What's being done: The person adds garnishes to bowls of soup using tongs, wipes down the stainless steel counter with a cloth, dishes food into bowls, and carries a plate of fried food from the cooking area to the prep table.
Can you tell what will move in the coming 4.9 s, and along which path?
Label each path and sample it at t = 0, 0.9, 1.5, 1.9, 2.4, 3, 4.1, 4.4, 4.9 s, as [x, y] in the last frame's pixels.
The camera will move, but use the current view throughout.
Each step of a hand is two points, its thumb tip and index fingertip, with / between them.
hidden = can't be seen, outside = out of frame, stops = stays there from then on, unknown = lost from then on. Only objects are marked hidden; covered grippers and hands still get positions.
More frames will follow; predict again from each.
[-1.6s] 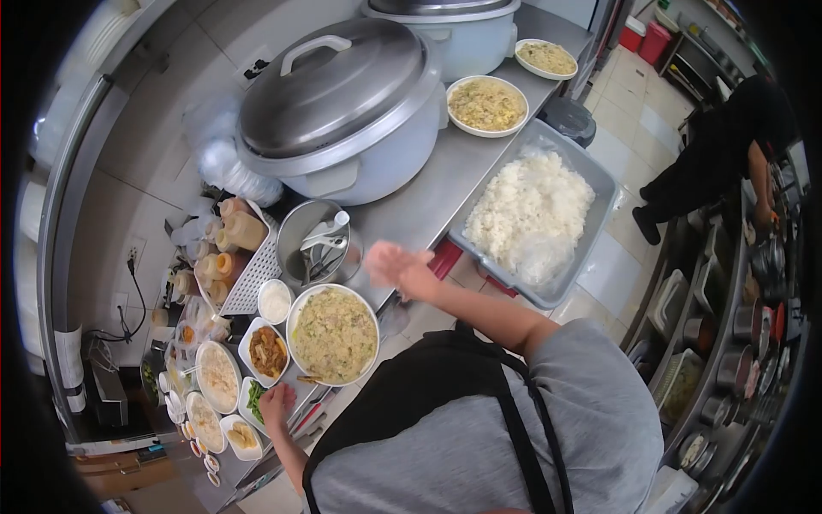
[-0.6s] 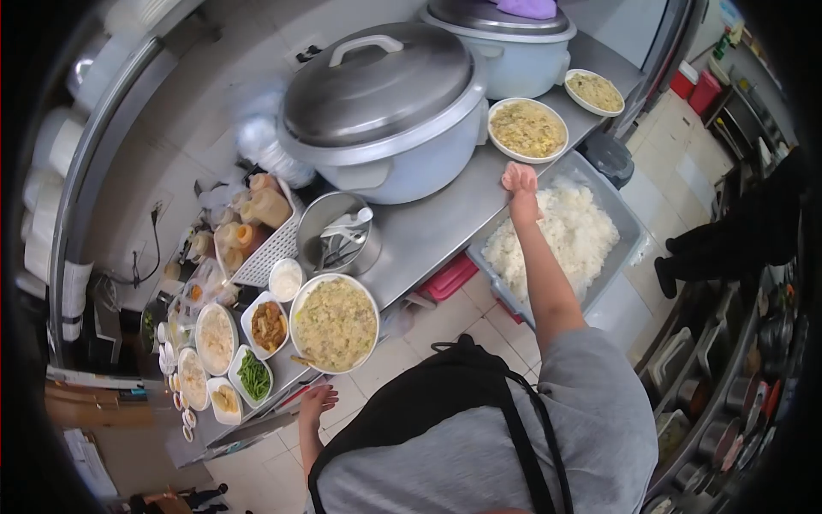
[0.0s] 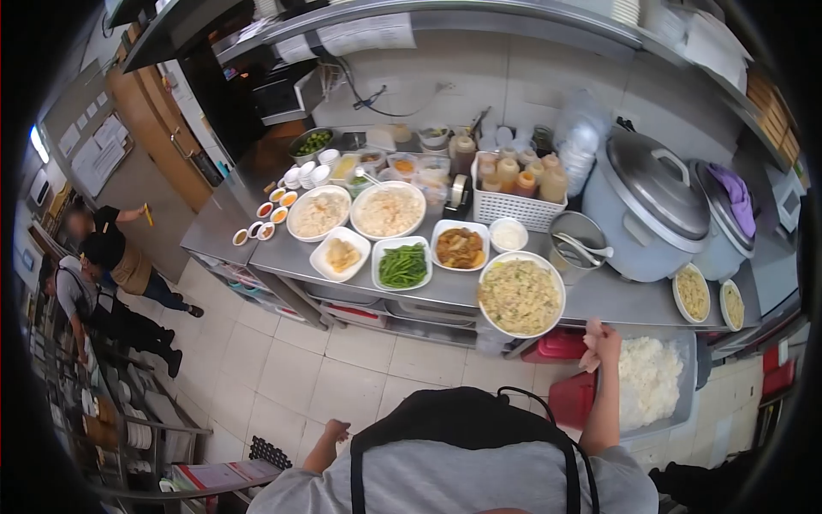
pink cleaning cloth: [591, 346] [341, 348] [282, 330] [228, 336] [204, 309] [210, 230] [229, 220] [239, 206] [262, 159]
small yellow food piece: hidden hidden [270, 188] [270, 188] [270, 188] [270, 188] [270, 188] [251, 196] [222, 211]
left hand: [351, 422]/[348, 430] [299, 348]/[308, 347] [286, 334]/[285, 329] [224, 345]/[224, 348] [205, 312]/[205, 307] [213, 374]/[216, 380] [228, 200]/[232, 197] [271, 186]/[275, 182] [191, 229]/[192, 227]
right hand: [598, 332]/[599, 322] [335, 334]/[335, 337] [265, 323]/[258, 323] [234, 312]/[234, 311] [209, 288]/[204, 311] [203, 243]/[202, 232] [223, 222]/[233, 210] [233, 206]/[247, 193] [259, 157]/[269, 144]

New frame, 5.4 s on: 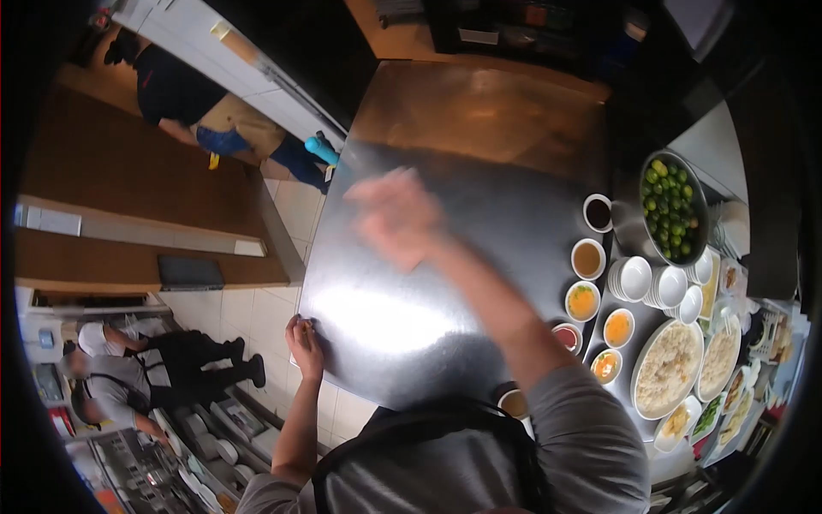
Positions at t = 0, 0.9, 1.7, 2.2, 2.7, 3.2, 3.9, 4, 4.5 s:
pink cleaning cloth: [396, 216] [363, 166] [348, 315] [449, 368] [424, 499] outside [629, 481] [631, 490] [703, 462]
small yellow food piece: [308, 324] [302, 321] [275, 328] [256, 359] [365, 445] [478, 485] [614, 354] [621, 362] [646, 394]
left hand: [309, 325]/[306, 319] [310, 322]/[307, 315] [274, 339]/[273, 330] [257, 372]/[257, 362] [371, 468]/[377, 456] [490, 500]/[499, 493] [629, 372]/[632, 359] [638, 344]/[640, 332] [676, 402]/[680, 381]
right hand: [377, 222]/[364, 206] [352, 187]/[346, 161] [339, 316]/[338, 288] [448, 352]/[470, 336] [430, 489]/[420, 483] [560, 510]/[565, 503] [615, 483]/[626, 474] [623, 494]/[634, 483] [712, 455]/[715, 449]

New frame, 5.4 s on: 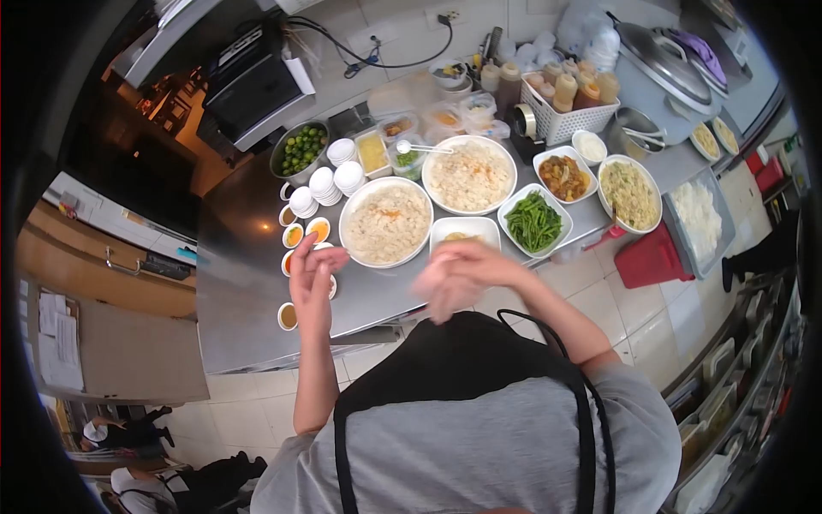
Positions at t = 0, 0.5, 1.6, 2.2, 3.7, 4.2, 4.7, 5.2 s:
pink cleaning cloth: [446, 288] [392, 294] stops
left hand: [325, 257]/[316, 231] outside/[107, 474] [201, 433]/[150, 298] [295, 294]/[303, 266] [185, 20]/[163, 18] [178, 34]/[159, 27] [170, 59]/[154, 25] [173, 57]/[154, 22]
right hand: [445, 267]/[433, 261] [441, 149]/[438, 139] [420, 131]/[421, 132] [435, 167]/[429, 160] [503, 337]/[508, 325] [528, 282]/[527, 282] [567, 249]/[555, 247] [560, 250]/[558, 252]

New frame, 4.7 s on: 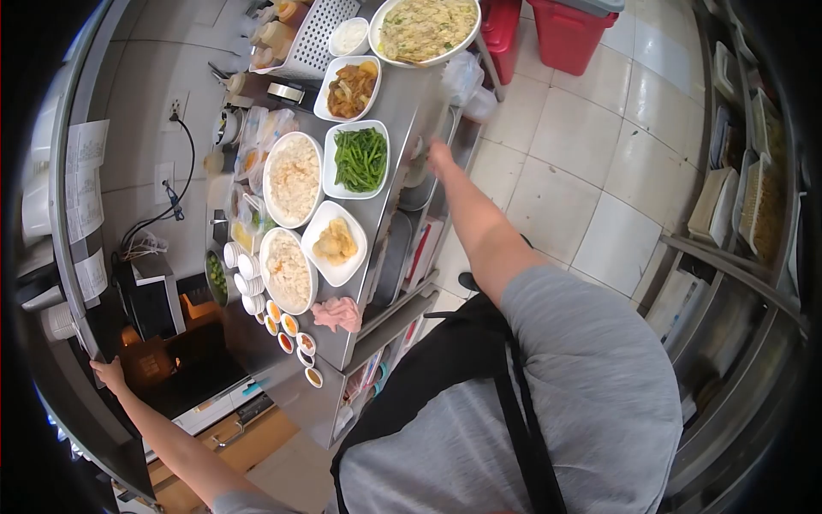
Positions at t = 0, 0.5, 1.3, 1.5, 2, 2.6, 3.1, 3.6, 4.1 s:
metal serving spoon: hidden hidden [284, 211] [277, 218] [266, 235] stops
left hand: [111, 352]/[89, 354] [110, 348]/[87, 354] [105, 338]/[90, 362] stops
right hand: [429, 131]/[422, 139] [433, 134]/[435, 136] [256, 226]/[258, 221] [249, 229]/[253, 225] [252, 274]/[256, 267] [402, 256]/[416, 245] [551, 173]/[563, 173] [519, 165]/[527, 165] [525, 173]/[533, 173]

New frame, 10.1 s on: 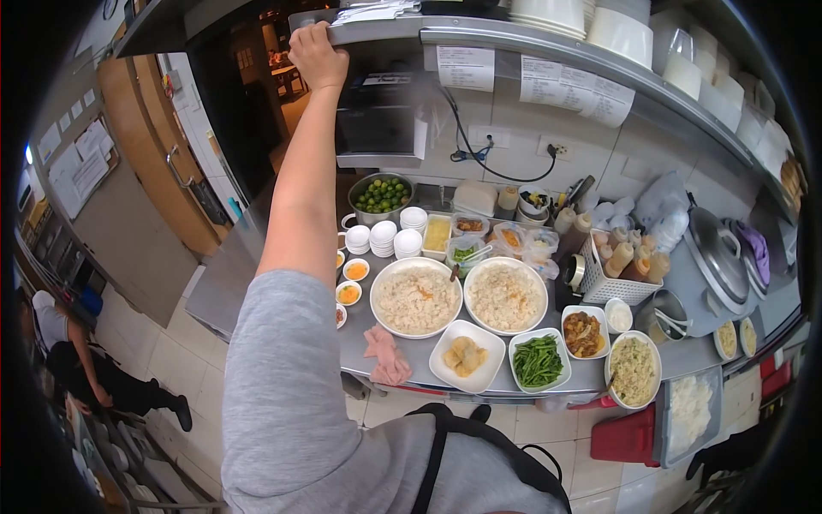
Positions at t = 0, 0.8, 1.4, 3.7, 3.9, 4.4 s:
left hand: [332, 41]/[328, 22] [335, 40]/[332, 19] [334, 41]/[329, 21] [716, 203]/[705, 155] [746, 295]/[748, 283] [695, 485]/[696, 479]
right hand: [528, 456]/[528, 460] [530, 466]/[527, 469] [530, 464]/[530, 467] [637, 497]/[637, 498] [651, 510]/[652, 510] unknown

